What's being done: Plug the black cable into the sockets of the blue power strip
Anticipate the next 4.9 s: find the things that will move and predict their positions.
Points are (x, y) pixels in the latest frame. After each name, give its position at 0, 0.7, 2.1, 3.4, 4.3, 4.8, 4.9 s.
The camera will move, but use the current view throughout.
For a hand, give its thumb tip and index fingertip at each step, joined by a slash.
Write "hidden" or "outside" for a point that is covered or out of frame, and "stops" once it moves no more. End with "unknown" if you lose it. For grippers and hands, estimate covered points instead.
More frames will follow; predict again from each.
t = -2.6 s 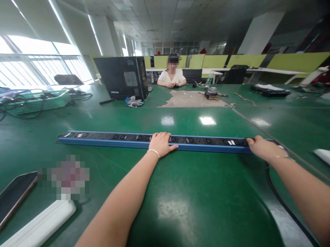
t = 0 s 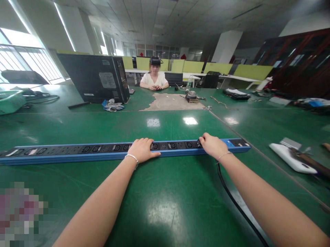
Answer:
black power cable with plug: (222, 180) (218, 184) hidden (215, 180) (203, 177) (178, 174) (177, 174)
right hand: (200, 138)/(202, 142) (196, 140)/(198, 141) (196, 141)/(197, 141) (197, 140)/(199, 142) (185, 138)/(185, 142) (165, 137)/(164, 139) (164, 138)/(163, 139)

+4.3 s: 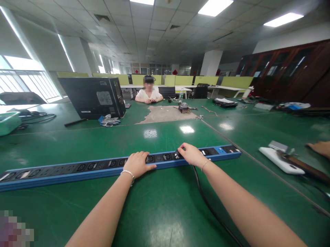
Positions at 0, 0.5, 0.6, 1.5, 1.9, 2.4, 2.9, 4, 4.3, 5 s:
black power cable with plug: (199, 187) (175, 186) (174, 186) (171, 190) (169, 191) (169, 190) (166, 188) (161, 183) (162, 185) (116, 195)
left hand: (156, 165)/(150, 154) (156, 166)/(150, 154) (156, 165)/(150, 154) (156, 165)/(150, 155) (154, 164)/(150, 155) (153, 164)/(150, 153) (158, 163)/(161, 149) (161, 158)/(162, 154) (161, 157)/(162, 153) (131, 157)/(132, 153)
right hand: (179, 148)/(180, 152) (160, 149)/(160, 151) (160, 150)/(159, 151) (161, 151)/(160, 152) (159, 152)/(157, 152) (159, 154)/(158, 153) (160, 152)/(160, 155) (171, 159)/(168, 153) stops

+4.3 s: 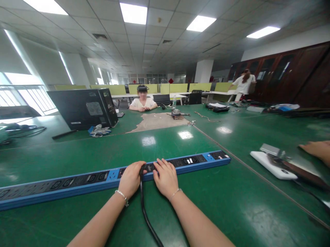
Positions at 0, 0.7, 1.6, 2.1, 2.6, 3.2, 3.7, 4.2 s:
black power cable with plug: (143, 202) (88, 219) (101, 219) (99, 226) (81, 235) (57, 245) (55, 246) (43, 235)
left hand: (144, 170)/(146, 164) (110, 171)/(113, 166) (115, 177)/(116, 168) (114, 175)/(116, 169) unknown
right hand: (154, 171)/(153, 164) (155, 170)/(153, 164) (156, 170)/(154, 163) (157, 170)/(154, 163) (158, 169)/(154, 165) (158, 169)/(154, 166) (155, 174)/(152, 165) (162, 177)/(155, 166)

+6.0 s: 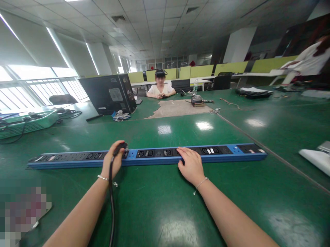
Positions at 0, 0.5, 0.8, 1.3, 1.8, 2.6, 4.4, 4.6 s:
black power cable with plug: (111, 187) (141, 190) (147, 190) (149, 189) (149, 190) (153, 194) (219, 199) (218, 196)
left hand: (125, 147)/(125, 142) (159, 150)/(160, 145) (161, 152)/(162, 146) (162, 155)/(163, 147) (162, 158)/(160, 145) (155, 156)/(156, 147) (163, 159)/(156, 146) (163, 159)/(155, 146)
right hand: (182, 160)/(177, 150) (183, 160)/(178, 146) (183, 159)/(178, 147) (195, 156)/(193, 144) (184, 158)/(178, 150) (158, 152)/(162, 156) (198, 153)/(203, 157) (199, 156)/(201, 159)

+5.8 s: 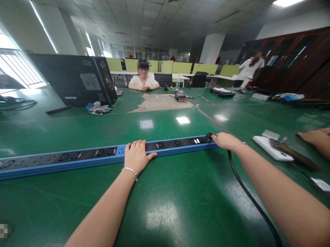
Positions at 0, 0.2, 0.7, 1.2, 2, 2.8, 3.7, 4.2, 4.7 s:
black power cable with plug: (237, 176) (238, 176) (232, 178) (243, 173) (241, 173) (236, 169) (234, 173) (246, 171) (230, 177)
right hand: (212, 136)/(216, 142) (211, 138)/(215, 145) (210, 139)/(214, 145) (228, 127)/(227, 135) (217, 137)/(220, 144) (214, 137)/(217, 141) (216, 137)/(214, 134) (226, 124)/(224, 123) (210, 137)/(209, 135)

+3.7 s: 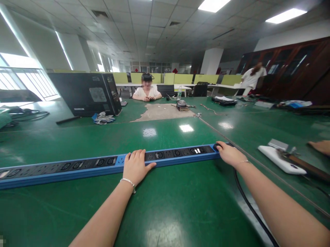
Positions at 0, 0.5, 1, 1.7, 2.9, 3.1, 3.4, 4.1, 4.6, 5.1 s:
black power cable with plug: (239, 187) (251, 185) (235, 191) (231, 193) (202, 189) (201, 190) (199, 189) (196, 188) stops
left hand: (154, 163)/(146, 151) (154, 163)/(145, 151) (154, 163)/(146, 151) (154, 163)/(145, 151) (154, 163)/(145, 151) (154, 163)/(145, 151) (155, 164)/(152, 151) (187, 160)/(189, 149) (188, 154)/(188, 147) (187, 153)/(188, 147)
right hand: (217, 146)/(215, 144) (226, 134)/(224, 133) (210, 147)/(210, 145) (209, 147)/(207, 146) (184, 149)/(182, 149) (184, 149)/(183, 148) (185, 149)/(183, 146) (191, 159)/(187, 149) stops

